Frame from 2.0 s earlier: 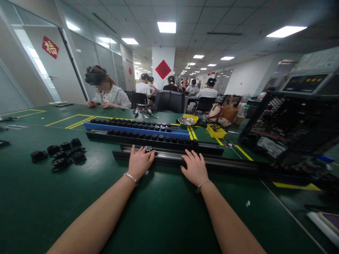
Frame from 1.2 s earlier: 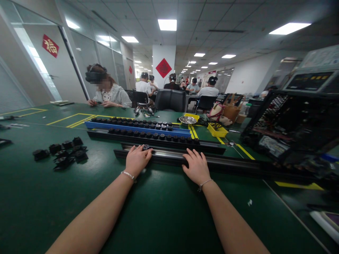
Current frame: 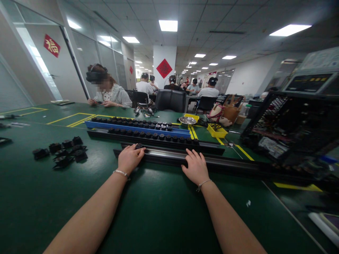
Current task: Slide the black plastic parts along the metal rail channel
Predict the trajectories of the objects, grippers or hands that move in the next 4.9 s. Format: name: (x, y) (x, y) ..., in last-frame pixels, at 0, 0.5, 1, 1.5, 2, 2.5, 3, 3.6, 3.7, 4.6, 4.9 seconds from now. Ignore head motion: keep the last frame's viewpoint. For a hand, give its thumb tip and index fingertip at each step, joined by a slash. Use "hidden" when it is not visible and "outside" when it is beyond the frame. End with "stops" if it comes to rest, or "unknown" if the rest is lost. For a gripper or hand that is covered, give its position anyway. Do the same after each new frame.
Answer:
black plastic socket part: (139, 147) (137, 146) (133, 146) (131, 146) (128, 145) (124, 144) (120, 144) (114, 144) (113, 143) (90, 147) (91, 147)
left hand: (142, 150)/(144, 148) (139, 150)/(141, 148) (136, 149)/(139, 147) (133, 148)/(137, 147) (130, 147)/(134, 147) (127, 146)/(129, 146) (123, 145)/(126, 146) (117, 143)/(121, 145) (116, 143)/(121, 145) (97, 144)/(98, 148) (111, 139)/(107, 135)

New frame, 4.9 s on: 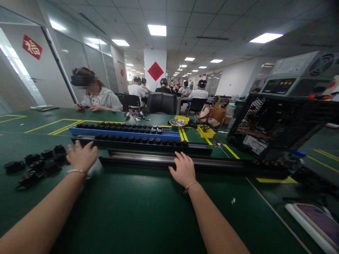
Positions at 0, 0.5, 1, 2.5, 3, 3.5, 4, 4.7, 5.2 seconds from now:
black plastic socket part: hidden hidden hidden (248, 166) (245, 165) (242, 164) (240, 164) (236, 164) (234, 163)
left hand: (96, 146)/(92, 142) (167, 162)/(166, 154) stops
right hand: (170, 167)/(172, 164) (213, 156)/(217, 150) (245, 164)/(253, 159) (244, 164)/(249, 162) (239, 163)/(244, 161) (236, 163)/(241, 161) (234, 162)/(238, 162) (231, 162)/(235, 160) (229, 162)/(232, 159)

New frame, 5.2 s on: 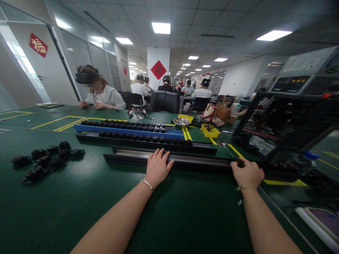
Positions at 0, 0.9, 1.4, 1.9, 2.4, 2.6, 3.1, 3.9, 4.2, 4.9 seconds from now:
black plastic socket part: (240, 163) (237, 163) (235, 162) (231, 162) (229, 162) (228, 161) (227, 162) (223, 161) (221, 161) (219, 160)
right hand: (235, 162)/(238, 159) (231, 161)/(235, 159) (230, 161)/(234, 158) (227, 161)/(230, 157) (225, 160)/(227, 157) (224, 160)/(226, 157) (223, 160)/(225, 157) (219, 160)/(222, 157) (217, 159)/(219, 157) (215, 159)/(217, 156)

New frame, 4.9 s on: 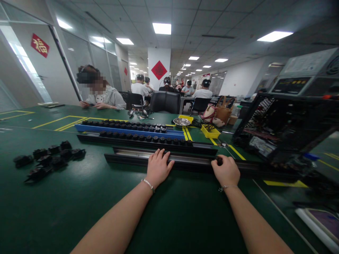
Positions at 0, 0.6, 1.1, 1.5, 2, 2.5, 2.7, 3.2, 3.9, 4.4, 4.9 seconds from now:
black plastic socket part: (219, 161) (216, 161) (214, 161) (213, 161) (211, 160) (209, 161) (209, 161) (208, 161) (206, 161) (204, 160) (202, 160)
right hand: (216, 160)/(217, 157) (213, 159)/(215, 156) (211, 159)/(213, 156) (210, 159)/(211, 156) (208, 159)/(209, 155) (206, 159)/(208, 155) (205, 159)/(207, 155) (204, 159)/(206, 155) (203, 159)/(204, 154) (200, 159)/(201, 154) (199, 159)/(199, 154)

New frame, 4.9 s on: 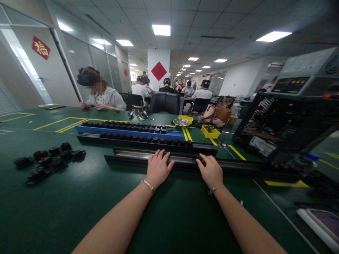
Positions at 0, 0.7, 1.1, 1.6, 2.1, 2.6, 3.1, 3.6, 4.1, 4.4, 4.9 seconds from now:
black plastic socket part: (202, 161) (200, 161) (198, 160) (195, 159) (192, 159) (188, 159) (186, 159) (182, 158) (179, 158) (178, 158) (176, 158)
right hand: (199, 159)/(199, 154) (198, 159)/(198, 158) (196, 159)/(197, 157) (195, 161)/(194, 157) (192, 162)/(191, 156) (190, 164)/(188, 157) (189, 165)/(187, 156) (187, 166)/(186, 161) (186, 169)/(183, 162) (186, 169)/(181, 162) (186, 171)/(181, 161)

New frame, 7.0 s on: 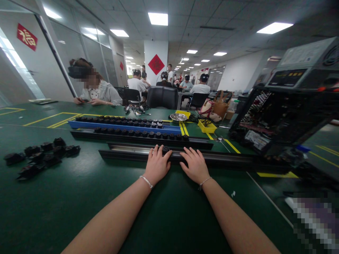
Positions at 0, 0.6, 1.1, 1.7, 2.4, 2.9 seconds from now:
black plastic socket part: (166, 151) (165, 151) (163, 151) (162, 150) (161, 150) (158, 149)
left hand: (169, 162)/(171, 151) (168, 162)/(170, 150) (173, 159)/(169, 149) (171, 157)/(168, 147) (170, 157)/(166, 148) (167, 155)/(164, 148)

